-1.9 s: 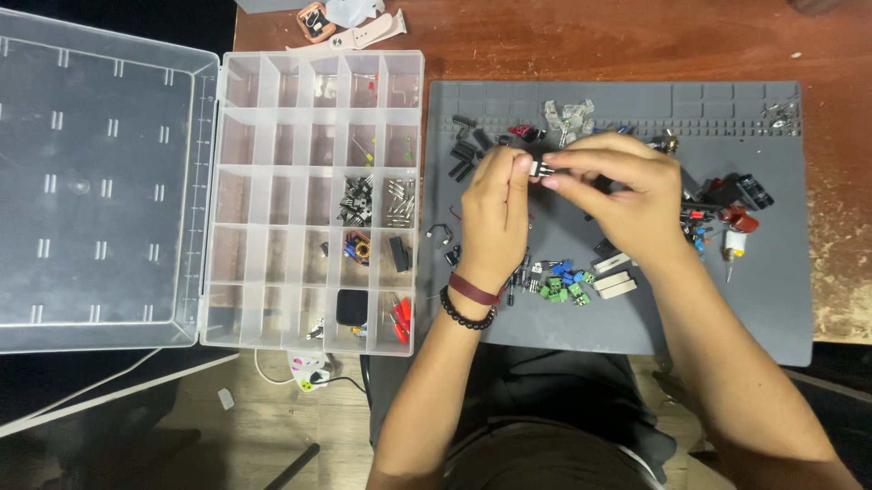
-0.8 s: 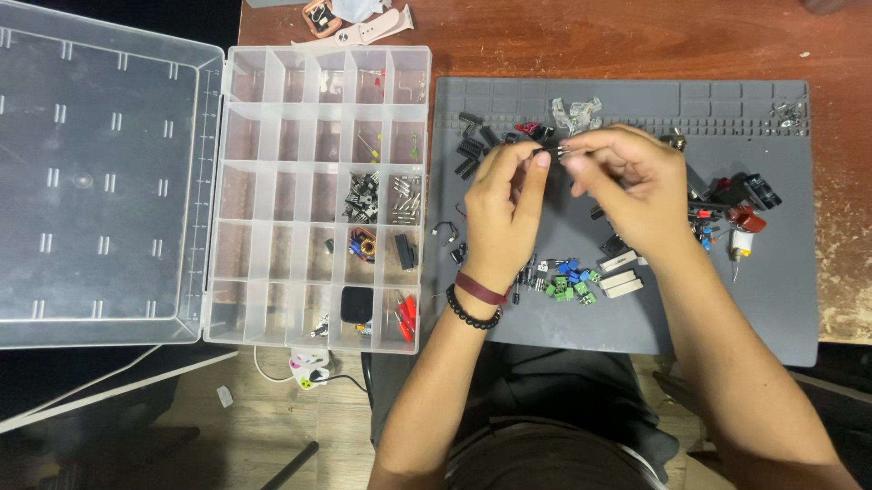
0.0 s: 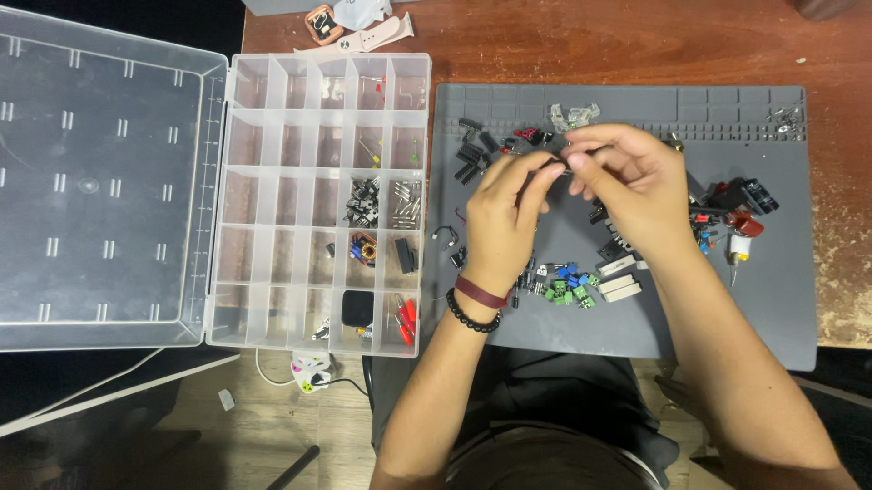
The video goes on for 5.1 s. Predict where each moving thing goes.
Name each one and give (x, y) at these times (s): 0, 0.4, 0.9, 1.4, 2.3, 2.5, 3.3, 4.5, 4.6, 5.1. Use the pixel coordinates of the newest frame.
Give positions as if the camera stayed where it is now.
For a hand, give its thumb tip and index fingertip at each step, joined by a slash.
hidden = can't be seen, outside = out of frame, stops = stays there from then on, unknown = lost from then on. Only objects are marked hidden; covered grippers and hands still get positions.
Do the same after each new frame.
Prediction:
black three-legged transistor with metal tab: (564, 162) (570, 150) (585, 154) (566, 165) (578, 165) (558, 160) (563, 164) (570, 165) (572, 171) (564, 163)
left hand: (551, 169)/(553, 157) (559, 174)/(551, 134) (568, 179)/(573, 156) (547, 167)/(558, 158) (566, 173)/(570, 154) (547, 164)/(554, 168) (551, 165)/(554, 150) (565, 170)/(574, 143) (570, 174)/(578, 152) (554, 165)/(560, 143)
right hand: (572, 158)/(568, 138) (569, 161)/(569, 117) (570, 165)/(581, 147) (558, 180)/(565, 151) (588, 152)/(575, 194) (562, 171)/(563, 151) (568, 161)/(558, 179) (571, 176)/(550, 191) (572, 179)/(550, 191) (574, 164)/(556, 172)

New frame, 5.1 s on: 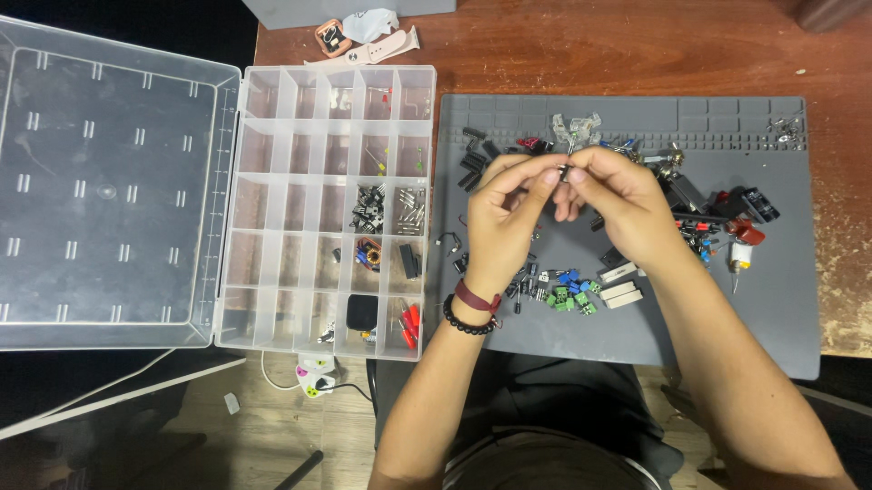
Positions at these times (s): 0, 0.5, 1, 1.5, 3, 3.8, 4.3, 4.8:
left hand: (553, 173)/(559, 152) (564, 182)/(564, 169) (547, 175)/(556, 174) (557, 178)/(556, 177) (574, 190)/(579, 163) (553, 176)/(550, 155) (567, 185)/(572, 157) (556, 174)/(566, 159)
right hand: (574, 172)/(557, 180) (582, 160)/(562, 196) (569, 171)/(561, 178) (577, 164)/(570, 156) (591, 162)/(579, 170) (561, 183)/(560, 139) (584, 157)/(582, 149) (586, 160)/(569, 168)

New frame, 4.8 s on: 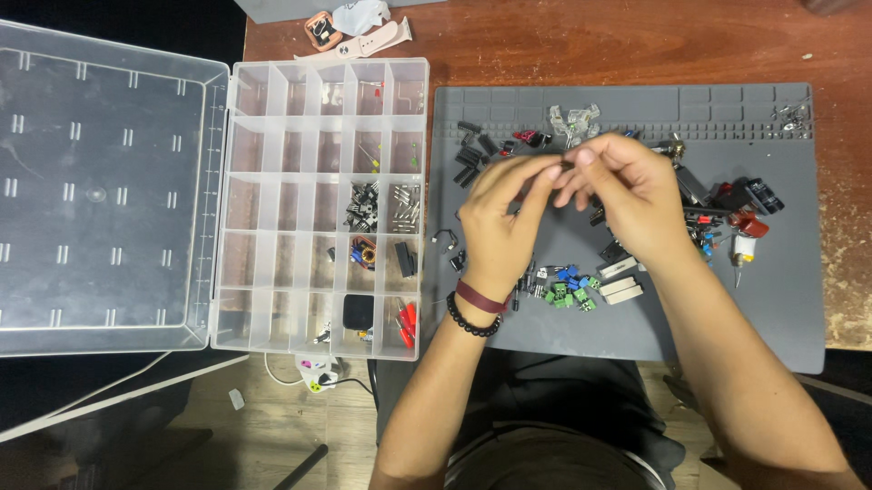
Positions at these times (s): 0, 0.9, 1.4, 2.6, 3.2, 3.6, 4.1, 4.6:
black three-legged transistor with metal tab: (565, 166) (575, 170) (456, 238) (287, 314) (289, 310) (288, 315) (285, 322) (285, 322)
left hand: (552, 169)/(562, 153) (563, 173)/(566, 158) (453, 253)/(443, 244) (286, 318)/(286, 311) (286, 317)/(284, 304) (304, 327)/(310, 355) (457, 276)/(456, 265) (480, 243)/(474, 242)
right hand: (583, 153)/(566, 161) (602, 136)/(581, 169) (594, 138)/(584, 178) (600, 144)/(598, 202) (590, 147)/(593, 204) (550, 180)/(566, 203) (564, 160)/(569, 183) (560, 165)/(566, 187)

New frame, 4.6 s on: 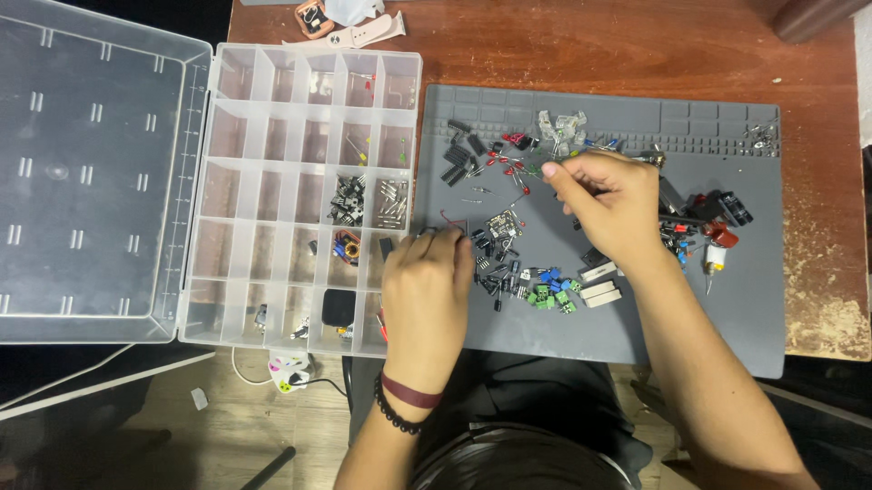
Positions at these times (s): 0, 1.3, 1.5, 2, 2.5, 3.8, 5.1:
left hand: (467, 240)/(460, 239) (519, 192)/(526, 176) (506, 186)/(513, 173) (514, 195)/(513, 179) (509, 191)/(517, 181) (531, 201)/(523, 179) (523, 198)/(529, 188)
right hand: (548, 167)/(553, 190) (533, 185)/(523, 183) (529, 196)/(522, 182) (527, 194)/(525, 185) (531, 187)/(524, 181) (530, 188)/(530, 208) (537, 184)/(531, 175)

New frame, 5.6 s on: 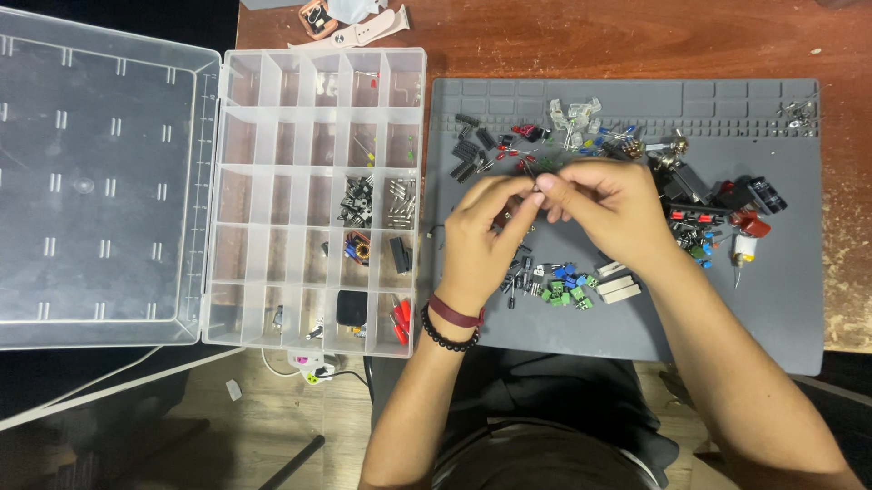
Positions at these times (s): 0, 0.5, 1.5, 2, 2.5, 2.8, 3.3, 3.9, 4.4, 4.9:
left hand: (537, 195)/(537, 187) (523, 191)/(516, 213) (537, 195)/(534, 169) (529, 191)/(524, 194) (532, 198)/(535, 185) (535, 196)/(535, 179) (516, 189)/(528, 196) (528, 192)/(538, 180) (525, 191)/(525, 173) (521, 190)/(521, 175)
right hand: (542, 178)/(544, 205) (531, 208)/(519, 185) (542, 180)/(539, 203) (535, 194)/(525, 181) (530, 196)/(531, 180) (541, 183)/(537, 173) (537, 197)/(535, 184) (541, 200)/(542, 176) (542, 184)/(532, 175) (535, 191)/(528, 181)

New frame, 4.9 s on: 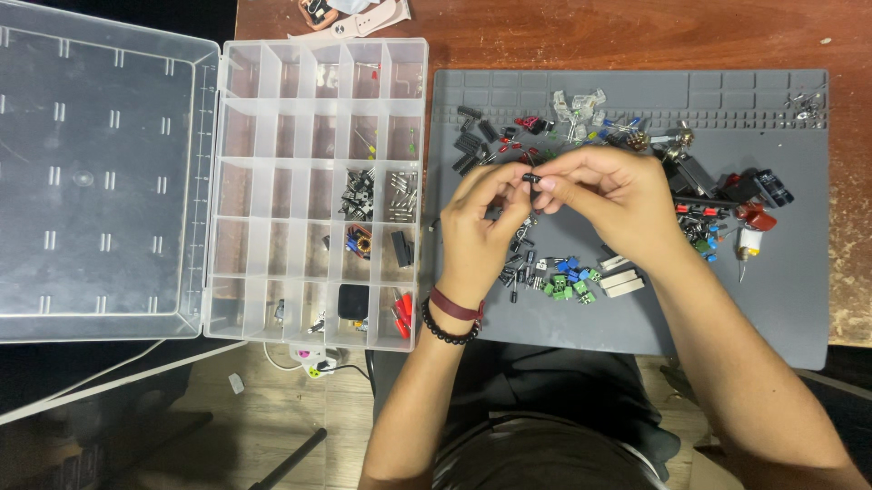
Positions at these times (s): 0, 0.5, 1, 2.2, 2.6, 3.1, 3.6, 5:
small black cylindrical capacitor: (531, 178) (533, 177) (550, 151) (322, 189) stops
left hand: (524, 183)/(524, 168) (525, 182)/(527, 171) (520, 177)/(533, 174) (478, 174)/(498, 173) (469, 176)/(490, 175) (476, 172)/(494, 174) (518, 182)/(524, 161) (513, 180)/(517, 172)
right hand: (539, 184)/(531, 174) (541, 178)/(534, 168) (554, 153)/(546, 141) (529, 102)/(521, 97) (515, 216)/(513, 206) (524, 241)/(521, 233) (539, 180)/(542, 171) (532, 179)/(527, 165)

